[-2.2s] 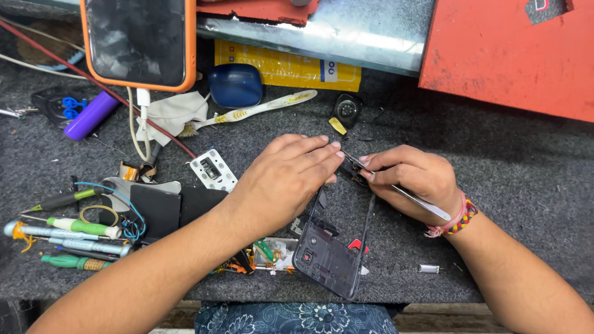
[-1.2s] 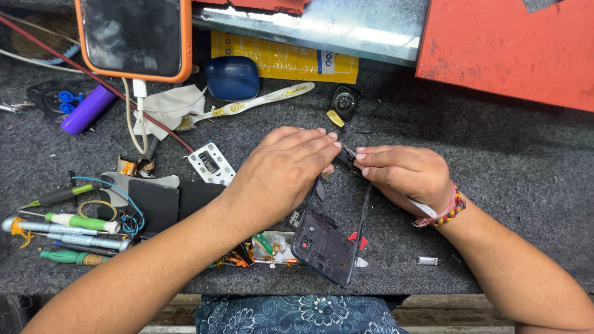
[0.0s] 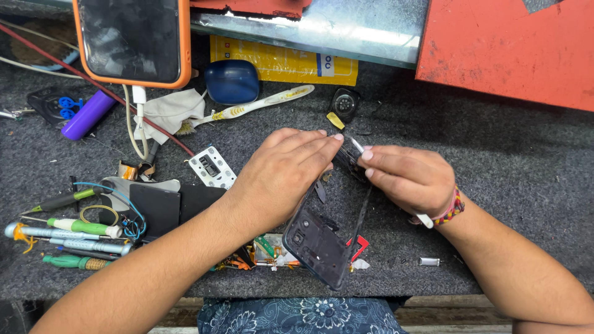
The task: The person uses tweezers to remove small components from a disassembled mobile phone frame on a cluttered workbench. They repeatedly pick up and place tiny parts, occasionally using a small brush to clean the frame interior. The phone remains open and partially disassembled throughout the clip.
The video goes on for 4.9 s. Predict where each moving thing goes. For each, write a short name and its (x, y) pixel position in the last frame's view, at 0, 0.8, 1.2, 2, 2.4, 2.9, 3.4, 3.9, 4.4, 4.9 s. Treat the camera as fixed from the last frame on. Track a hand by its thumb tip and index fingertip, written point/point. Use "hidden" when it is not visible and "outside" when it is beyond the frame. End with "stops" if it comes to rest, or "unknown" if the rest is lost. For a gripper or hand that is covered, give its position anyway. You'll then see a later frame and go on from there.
dark phone frame: (330, 215) (316, 217) (316, 218) (324, 220) (322, 220) (322, 221) (323, 220) (322, 219) (322, 221) (317, 219)
perforated steel tweezers: (391, 182) (397, 187) (402, 187) (391, 183) (396, 178) (392, 179) (391, 178) (395, 178) (386, 191) (384, 198)
right hand: (369, 175)/(372, 173) (370, 176)/(374, 171) (368, 176)/(382, 176) (354, 172)/(370, 172) (358, 169)/(374, 171) (354, 170)/(372, 172) (354, 170)/(371, 170) (357, 169)/(373, 171) (350, 178)/(364, 179) (352, 177)/(358, 178)

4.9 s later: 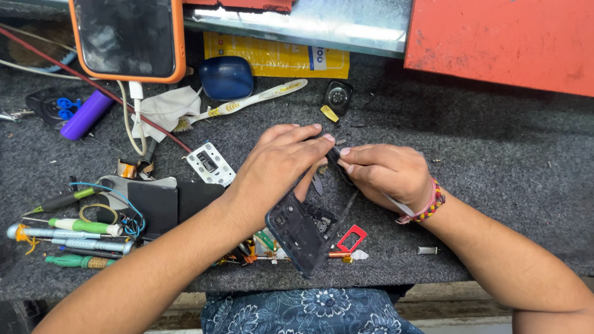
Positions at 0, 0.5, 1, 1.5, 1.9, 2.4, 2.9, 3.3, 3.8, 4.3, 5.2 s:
perforated steel tweezers: (379, 187) (379, 183) (371, 187) (389, 177) (393, 173) (382, 177) (377, 182) (370, 189) (384, 177) (383, 174) (388, 167)
left hand: (321, 169)/(331, 145) (324, 168)/(332, 147) (322, 166)/(332, 146) (316, 177)/(332, 151) (320, 178)/(328, 156) stops
right hand: (347, 169)/(352, 169) (345, 166)/(361, 170) (342, 163)/(352, 169) (356, 164)/(367, 160) (361, 168)/(366, 155) (353, 168)/(360, 164) (347, 174)/(354, 168) (345, 175)/(349, 172) (353, 169)/(362, 165) (351, 166)/(361, 163) (354, 163)/(360, 160)

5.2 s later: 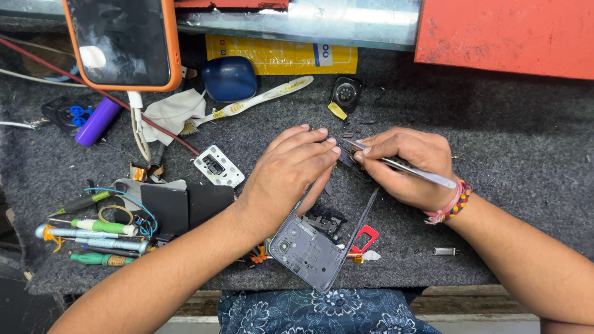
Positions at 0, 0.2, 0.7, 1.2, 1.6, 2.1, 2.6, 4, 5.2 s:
dark phone frame: (324, 217) (325, 217) (326, 218) (324, 218) (323, 216) (323, 216) (323, 216) (313, 205) (304, 205)
perforated steel tweezers: (399, 163) (395, 166) (395, 164) (397, 169) (391, 174) (393, 169) (397, 168) (391, 171) (373, 183)
left hand: (329, 169)/(338, 152) (329, 169)/(338, 152) (329, 171)/(340, 154) (329, 170)/(339, 154) (329, 169)/(339, 154) (330, 168)/(339, 155) (331, 168)/(340, 154) (330, 161)/(327, 154) (325, 155)/(323, 150)
right hand: (363, 159)/(369, 156) (359, 160)/(366, 157) (358, 161)/(366, 156) (363, 160)/(371, 157) (356, 164)/(365, 161) (356, 162)/(364, 159) (360, 159)/(367, 156) (357, 161)/(369, 156) (353, 170)/(353, 168)

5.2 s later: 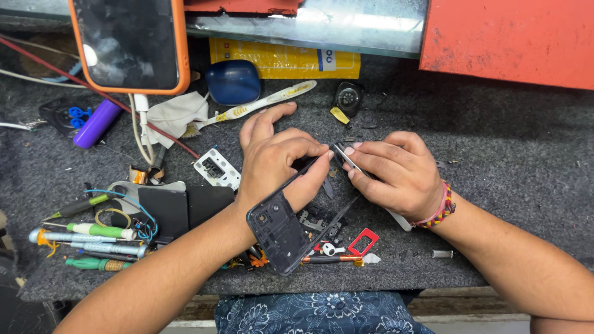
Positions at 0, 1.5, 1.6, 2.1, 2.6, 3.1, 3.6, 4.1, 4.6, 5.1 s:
dark phone frame: (304, 210) (296, 209) (296, 210) (298, 212) (294, 212) (292, 211) (295, 210) (283, 202) (266, 197) (269, 199)
perforated steel tweezers: (373, 187) (397, 172) (390, 176) (391, 163) (395, 145) (401, 146) (404, 151) (425, 151) (429, 149) (430, 155)
left hand: (325, 160)/(324, 154) (319, 164)/(319, 157) (319, 163)/(318, 157) (320, 163)/(316, 159) (321, 166)/(320, 162) (323, 168)/(321, 163) (324, 165)/(322, 159) (319, 154)/(321, 141) (302, 137)/(308, 151) (305, 140)/(310, 152)
right hand: (354, 175)/(354, 173) (364, 170)/(370, 162) (357, 172)/(365, 164) (353, 161)/(366, 157) (359, 150)/(368, 147) (363, 152)/(375, 149) (368, 162)/(378, 158) (383, 150)/(392, 144) (394, 145)/(389, 148) (406, 145)/(391, 152)

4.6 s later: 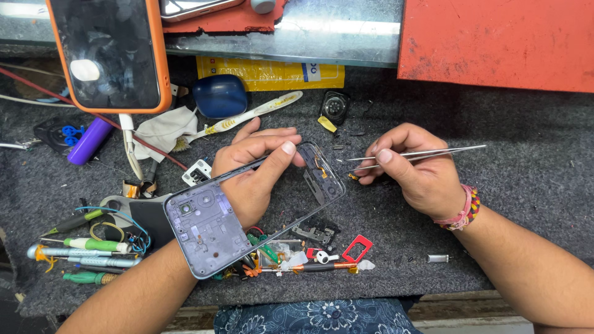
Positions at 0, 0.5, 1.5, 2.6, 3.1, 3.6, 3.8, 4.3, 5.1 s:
dark phone frame: (256, 208) (259, 210) (285, 222) (296, 232) (288, 225) (265, 213) (276, 218) (281, 216) (264, 211)
perforated steel tweezers: (417, 155) (418, 162) (398, 219) (384, 186) (395, 181) (427, 189) (434, 200) (445, 216) (428, 171)
left hand: (289, 148)/(297, 161) (292, 151)/(299, 162) (309, 168)/(313, 160) (316, 180)/(323, 169) (317, 174)/(322, 160) (303, 184)/(313, 172) (316, 190)/(323, 180) (320, 191)/(329, 184) (316, 173)/(324, 163)
right hand: (383, 152)/(378, 155) (394, 152)/(380, 159) (365, 214)/(369, 200) (351, 184)/(365, 183) (360, 180)/(374, 181) (403, 196)/(426, 157) (409, 210)/(435, 174) (400, 217)/(439, 193) (390, 182)/(401, 166)

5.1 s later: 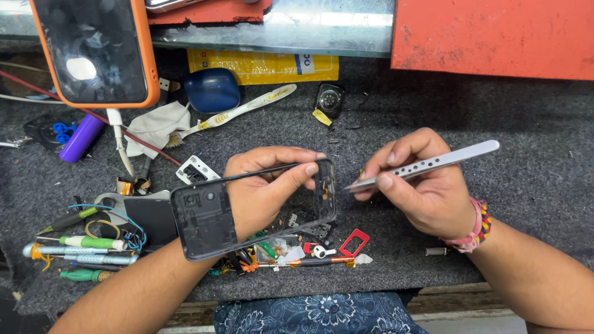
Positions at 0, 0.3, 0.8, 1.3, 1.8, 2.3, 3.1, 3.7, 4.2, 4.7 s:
dark phone frame: (255, 208) (254, 206) (260, 209) (262, 201) (253, 196) (245, 188) stops
perforated steel tweezers: (422, 166) (412, 170) (384, 174) (385, 141) (383, 144) (388, 140) stops
left hand: (309, 169)/(318, 158) (307, 163)/(314, 151) (301, 156)/(306, 142) (287, 148)/(303, 129) (242, 146)/(272, 116) (330, 214)/(341, 192) (306, 180)/(303, 168) (235, 246)/(229, 228) unknown
right hand: (385, 177)/(396, 161) (377, 180)/(373, 176) (370, 173)/(363, 175) (375, 148)/(382, 137) (378, 151)/(383, 144) (401, 247)/(377, 231) (330, 196)/(331, 169) (332, 180)/(327, 161) (330, 174)/(328, 161) (337, 168)/(335, 157)

